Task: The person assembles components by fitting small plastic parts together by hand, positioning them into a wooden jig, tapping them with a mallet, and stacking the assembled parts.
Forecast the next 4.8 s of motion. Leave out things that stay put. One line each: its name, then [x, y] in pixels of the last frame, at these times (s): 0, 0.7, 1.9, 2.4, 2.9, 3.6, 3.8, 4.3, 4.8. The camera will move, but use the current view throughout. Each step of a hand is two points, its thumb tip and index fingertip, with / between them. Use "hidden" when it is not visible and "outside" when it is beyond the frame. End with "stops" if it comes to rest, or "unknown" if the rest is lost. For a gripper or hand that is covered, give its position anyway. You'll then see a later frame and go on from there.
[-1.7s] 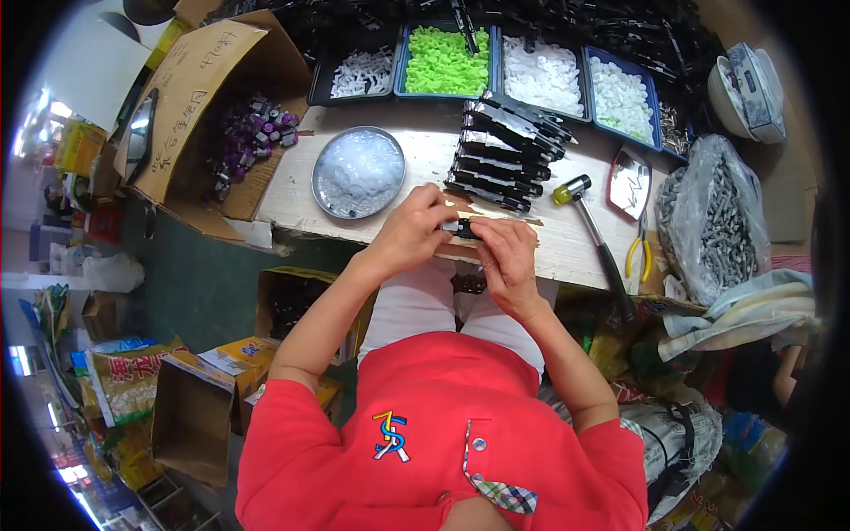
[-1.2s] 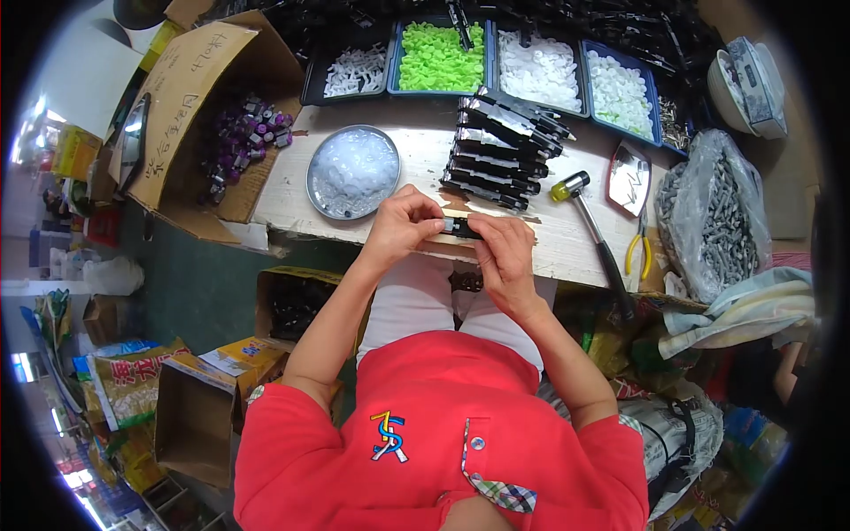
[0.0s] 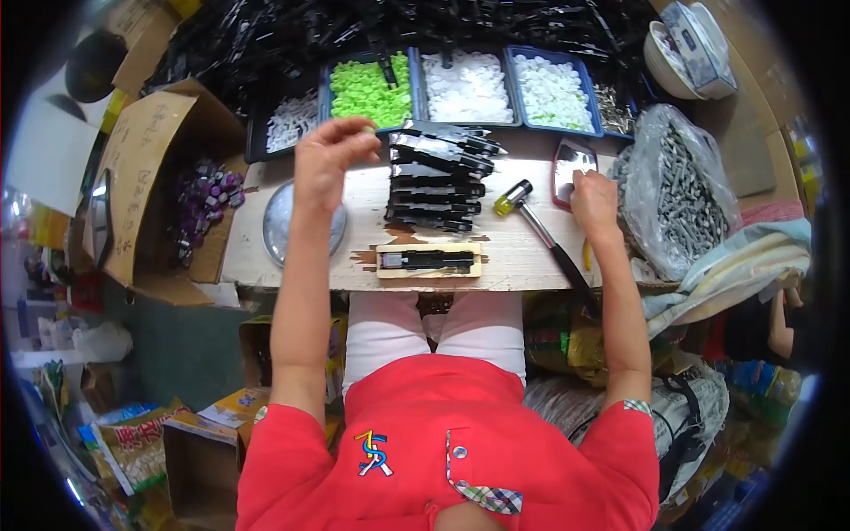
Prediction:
small green plastic part: hidden [430, 271] [415, 262] stops
left hand: [368, 136]/[368, 123] [426, 279]/[425, 262] [411, 271]/[413, 251] [411, 265]/[412, 248] [398, 257]/[398, 247] [391, 145]/[389, 138] [440, 102]/[444, 91] [447, 90]/[448, 88] [439, 173]/[443, 165]
right hand: [581, 188]/[579, 186] [456, 264]/[457, 263] [433, 267]/[433, 259] [422, 258]/[423, 253] [419, 256]/[416, 253] [576, 202]/[576, 193] [575, 195]/[573, 182] [581, 184]/[576, 177] [565, 183]/[564, 176]

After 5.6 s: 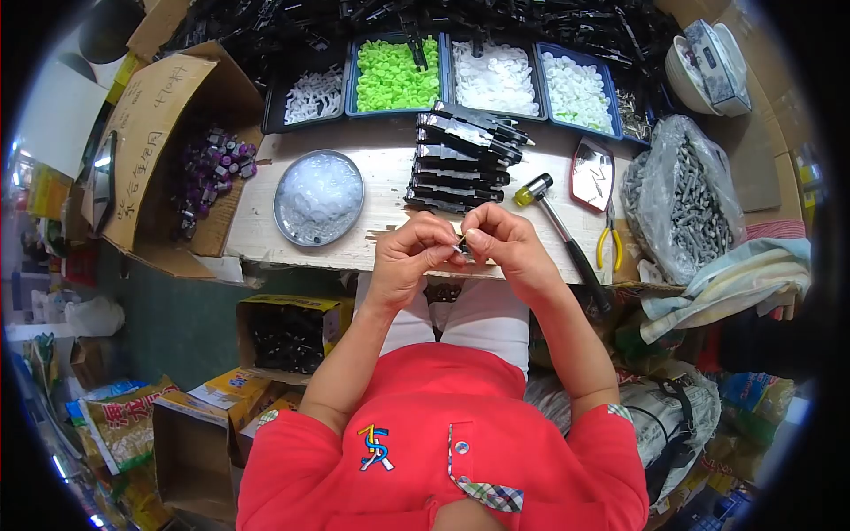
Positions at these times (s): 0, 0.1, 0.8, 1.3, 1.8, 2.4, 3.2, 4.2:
left hand: [451, 250]/[452, 243] [450, 251]/[451, 245] [449, 260]/[454, 253] [436, 251]/[437, 239] [433, 255]/[435, 234] [549, 156]/[545, 149] [575, 109]/[578, 108] [561, 146]/[558, 135]
right hand: [468, 233]/[469, 234] [468, 233]/[469, 235] [462, 248]/[463, 249] [455, 252]/[457, 246] [452, 249]/[449, 242] [605, 202]/[604, 196] [597, 176]/[593, 172] [600, 182]/[594, 183]

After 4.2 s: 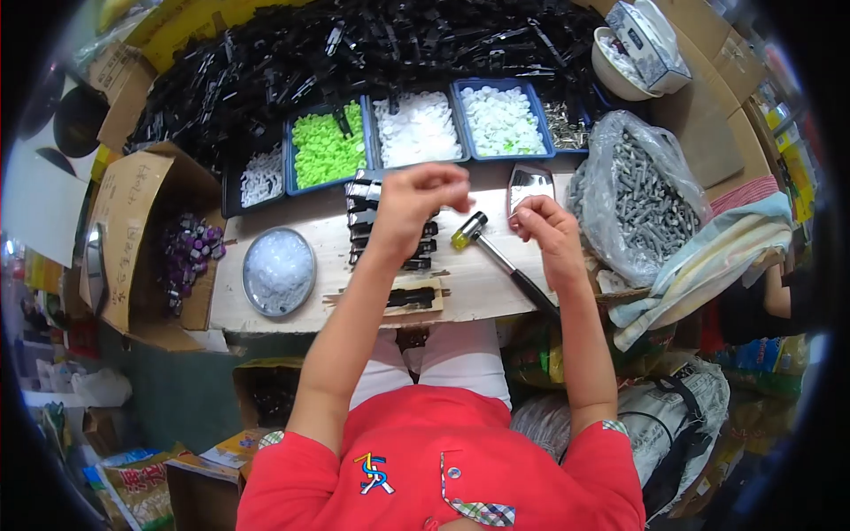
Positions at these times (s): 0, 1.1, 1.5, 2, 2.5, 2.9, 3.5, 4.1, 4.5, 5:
small white plastic piece: hidden hidden [404, 303] [392, 302] [380, 300] [383, 299] stops
left hand: [464, 191]/[463, 179] [401, 302]/[401, 286] [400, 309]/[400, 293] [383, 309]/[383, 296] [369, 309]/[366, 299] [381, 307]/[377, 301] [385, 308]/[379, 298] [388, 307]/[386, 293] [381, 306]/[382, 293] [281, 169]/[268, 172]
right hand: [521, 212]/[516, 213] [399, 300]/[399, 295] [413, 292]/[409, 291] [405, 308]/[402, 296] [397, 306]/[396, 302] [393, 304]/[394, 298] [411, 292]/[414, 288] [638, 224]/[639, 219] [630, 227]/[638, 218] [628, 223]/[631, 222]

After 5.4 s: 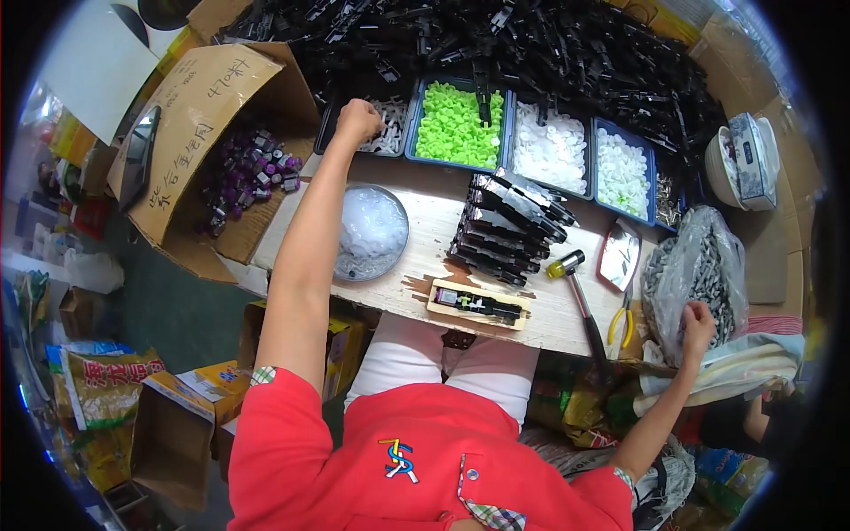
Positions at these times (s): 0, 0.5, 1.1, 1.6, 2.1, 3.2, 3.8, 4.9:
slim gray plastic part: hidden hidden hidden hidden hidden [490, 325] [515, 313] [505, 308]
left hand: [380, 126]/[376, 120] [345, 199]/[348, 190] [368, 258]/[369, 257] [366, 263]/[366, 255] [440, 297]/[442, 285] [468, 325]/[476, 321] [474, 311]/[476, 295] [476, 313]/[480, 305]
right hand: [687, 310]/[689, 304] [686, 316]/[691, 310] [689, 309]/[697, 301] [600, 307]/[605, 290] [486, 314]/[489, 296] [492, 334]/[490, 320] [524, 323]/[523, 312] [516, 317]/[518, 305]

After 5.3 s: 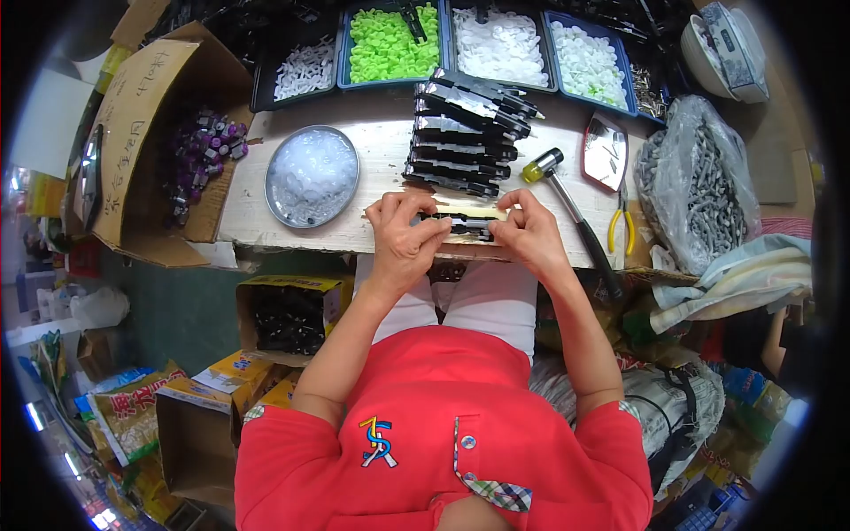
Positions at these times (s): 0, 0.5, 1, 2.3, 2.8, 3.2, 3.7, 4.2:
long black plastic cover shell: hidden hidden hidden [535, 153] [464, 216] [456, 221] stops
left hand: [445, 233]/[449, 227] [445, 230]/[448, 222] [445, 230]/[445, 221] [460, 231]/[449, 192] [433, 240]/[435, 204] [424, 236]/[431, 210] [419, 236]/[439, 215] [401, 235]/[439, 217]
right hand: [494, 226]/[501, 213] [556, 152]/[559, 153] outside [565, 148]/[558, 134] [493, 224]/[487, 211] [549, 211]/[544, 210] [559, 206]/[564, 206] [558, 197]/[564, 183]

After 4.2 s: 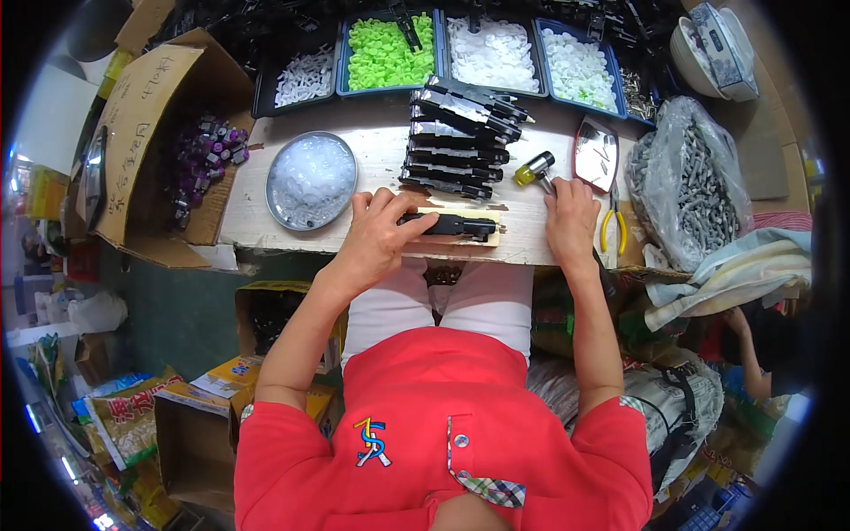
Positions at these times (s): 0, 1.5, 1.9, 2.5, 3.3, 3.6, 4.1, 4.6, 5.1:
yellow-headed mallet with black handle: [568, 218] [535, 268] [534, 262] [519, 249] [511, 242] [475, 241] [466, 252] [525, 244] [520, 261]
left hand: [398, 236]/[434, 218] [414, 241]/[446, 229] [405, 230]/[428, 199] [405, 231]/[420, 185] [445, 271]/[452, 249] [447, 279]/[455, 249] [448, 285]/[453, 253] [419, 260]/[423, 242] [413, 253]/[419, 238]
right hand: [550, 199]/[556, 185] [496, 242]/[505, 235] [495, 240]/[501, 234] [460, 228]/[468, 223] [463, 215]/[474, 215] [425, 220]/[431, 208] [404, 247]/[417, 239] [475, 207]/[482, 209] [474, 234]/[487, 237]

